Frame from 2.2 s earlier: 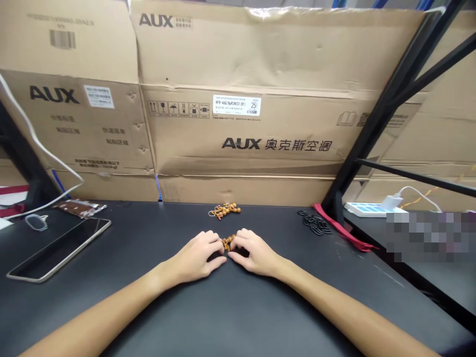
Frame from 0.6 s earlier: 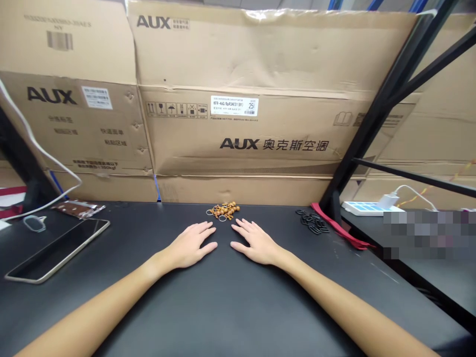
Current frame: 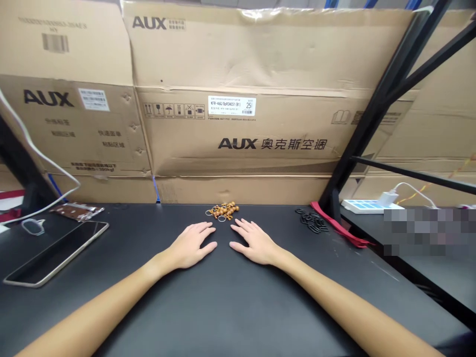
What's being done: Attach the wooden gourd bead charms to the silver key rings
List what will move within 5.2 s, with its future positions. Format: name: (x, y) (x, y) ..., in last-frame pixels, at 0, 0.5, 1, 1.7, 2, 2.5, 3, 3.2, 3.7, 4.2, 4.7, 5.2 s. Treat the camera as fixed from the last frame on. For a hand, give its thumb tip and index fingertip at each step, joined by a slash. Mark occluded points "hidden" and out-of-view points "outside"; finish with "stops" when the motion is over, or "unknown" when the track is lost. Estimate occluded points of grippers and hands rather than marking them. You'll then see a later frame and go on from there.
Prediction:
wooden gourd bead charm: (228, 214) (228, 214) (228, 214) (234, 234) (238, 238) (238, 237) (236, 238) (235, 240) (235, 240) (243, 232) (247, 228) (251, 227)
wooden gourd bead charm: (218, 212) (218, 212) (218, 212) (218, 212) (218, 212) (218, 212) (218, 212) (218, 212) (218, 212) (218, 212) (218, 212) (235, 239)
silver key ring: (221, 218) (221, 218) (221, 218) (230, 241) (230, 242) (230, 238) (229, 240) (228, 240) (228, 240) (220, 233) (210, 227) (201, 221)
silver key ring: (209, 212) (209, 212) (209, 212) (209, 212) (209, 212) (209, 212) (209, 212) (209, 212) (209, 212) (209, 212) (217, 225) (226, 240)
left hand: (216, 244)/(216, 231) (223, 230)/(220, 227) (223, 233)/(224, 223) (229, 246)/(228, 245) (230, 248)/(227, 247) (228, 244)/(228, 247) (228, 244)/(227, 245) (227, 241)/(226, 246) (226, 241)/(226, 247) (220, 235)/(219, 239) (212, 222)/(214, 218) (227, 243)/(231, 244)

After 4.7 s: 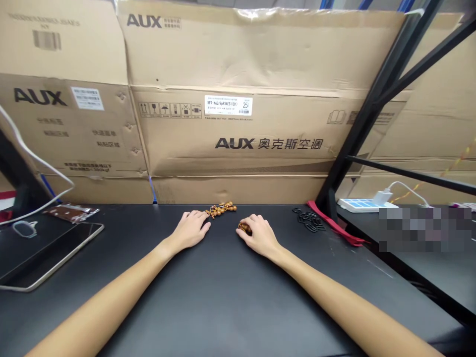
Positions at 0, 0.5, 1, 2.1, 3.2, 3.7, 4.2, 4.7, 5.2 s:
wooden gourd bead charm: (216, 212) (232, 239) (228, 238) (227, 240) (235, 230) (238, 226) (242, 228) (240, 224) (242, 221)
wooden gourd bead charm: (231, 207) (231, 207) (231, 207) (231, 207) (231, 207) (231, 207) (231, 207) (231, 207) (231, 225)
silver key ring: (207, 227) (198, 220) stops
silver key ring: (214, 225) (223, 240) (224, 241) (224, 240) (226, 241) (212, 231) (202, 226) stops
left hand: (210, 223)/(211, 218) (224, 244)/(228, 245) (226, 247)/(225, 246) (225, 244)/(224, 248) (226, 245)/(226, 249) (214, 233)/(211, 237) (205, 226)/(203, 227) (214, 220)/(218, 212) (226, 232)/(227, 231)
right hand: (239, 229)/(241, 226) (233, 241)/(229, 233) (233, 239)/(233, 242) (231, 240)/(231, 243) (236, 235)/(237, 239) (238, 231)/(238, 233) (241, 230)/(241, 228) (241, 227)/(238, 224) (240, 227)/(237, 218)

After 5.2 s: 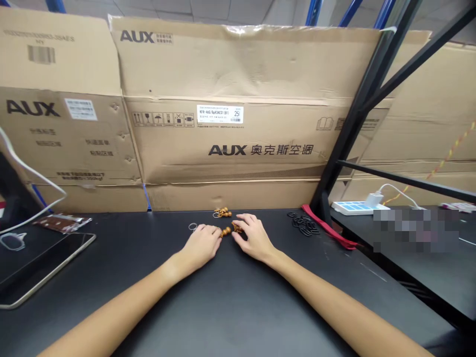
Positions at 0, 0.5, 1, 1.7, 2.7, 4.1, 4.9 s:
wooden gourd bead charm: (225, 232) (229, 242) (228, 243) (229, 242) (229, 244) (233, 238) (237, 231)
silver key ring: hidden (220, 244) (220, 247) (221, 246) (220, 246) (211, 240) (207, 234)
silver key ring: (216, 214) (216, 214) (216, 214) (216, 214) (216, 214) (216, 214) (219, 231)
left hand: (221, 239)/(222, 238) (221, 250)/(223, 244) (220, 246)/(220, 252) (221, 247)/(222, 252) (220, 247)/(222, 252) (211, 242)/(209, 246) (225, 226)/(223, 221)
right hand: (235, 233)/(232, 224) (229, 243)/(229, 243) (230, 241)/(230, 242) (231, 242)/(230, 242) (229, 244)/(228, 244) (235, 238)/(233, 237) (237, 231)/(236, 229)

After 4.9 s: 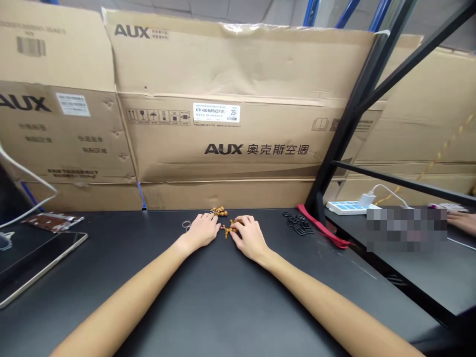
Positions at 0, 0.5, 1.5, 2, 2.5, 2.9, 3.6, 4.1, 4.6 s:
wooden gourd bead charm: (222, 213) (220, 238) (219, 247) (221, 247) (221, 247) (222, 247) (222, 247) (224, 237) (223, 240)
silver key ring: (213, 232) (215, 243) (213, 248) (214, 249) (214, 249) (213, 248) (213, 248) (215, 248) (201, 237)
left hand: (220, 225)/(218, 221) (217, 256)/(220, 252) (216, 251)/(217, 253) (216, 252)/(216, 255) (216, 250)/(216, 256) (218, 253)/(216, 255) (216, 252)/(217, 255) (215, 250)/(216, 256) (203, 240)/(200, 244)
right hand: (232, 231)/(231, 229) (233, 231)/(229, 226) (222, 247)/(222, 250) (222, 248)/(222, 251) (222, 248)/(222, 250) (222, 247)/(222, 251) (221, 248)/(221, 251) (226, 239)/(227, 244) (226, 241)/(224, 241)

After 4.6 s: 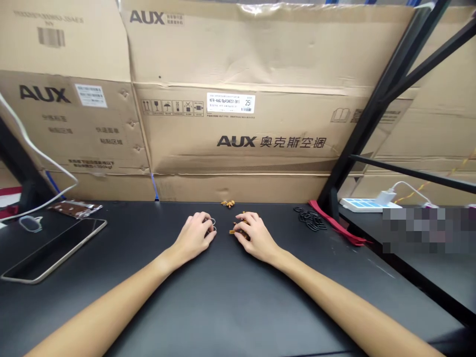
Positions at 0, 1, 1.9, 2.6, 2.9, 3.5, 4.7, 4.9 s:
wooden gourd bead charm: (234, 231) (243, 224) (242, 224) hidden hidden hidden hidden hidden
wooden gourd bead charm: (228, 203) (228, 203) (238, 213) (235, 231) (235, 230) (235, 238) (236, 238) (242, 237)
silver key ring: (213, 227) (200, 220) stops
left hand: (215, 231)/(211, 234) (203, 223)/(203, 222) (232, 222)/(235, 215) (225, 244)/(230, 232) (224, 244)/(229, 233) (222, 241)/(227, 243) (225, 242)/(226, 247) (226, 242)/(226, 247)
right hand: (237, 233)/(235, 232) (244, 225)/(240, 220) (240, 227)/(236, 222) (236, 233)/(234, 234) (238, 230)/(237, 233) (231, 241)/(230, 238) (234, 237)/(234, 240) (231, 241)/(231, 244)

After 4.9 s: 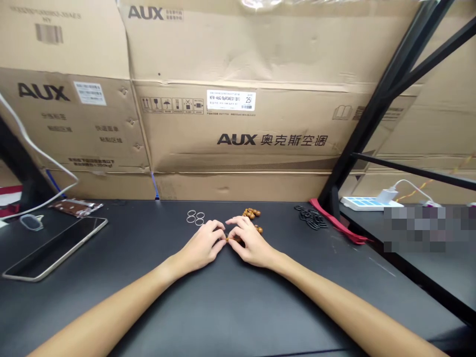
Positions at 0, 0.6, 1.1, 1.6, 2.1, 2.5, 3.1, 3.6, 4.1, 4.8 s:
wooden gourd bead charm: (242, 235) (240, 230) (243, 230) (242, 225) (242, 225) (242, 225) (242, 220) (259, 221) stops
silver key ring: (225, 239) (222, 237) (212, 230) (211, 227) (212, 229) (207, 228) (200, 225) (194, 223) stops
left hand: (226, 240)/(226, 245) (222, 238)/(222, 242) (213, 231)/(212, 221) (212, 229)/(211, 227) (211, 228)/(215, 222) (214, 232)/(219, 223) (204, 224)/(208, 221) (224, 242)/(224, 227) stops
right hand: (231, 240)/(231, 243) (235, 231)/(234, 229) (234, 236)/(238, 217) (239, 229)/(238, 217) (238, 229)/(238, 216) (238, 230)/(237, 217) (244, 225)/(238, 219) (228, 242)/(223, 225) (231, 243)/(228, 225) (231, 243)/(228, 226)

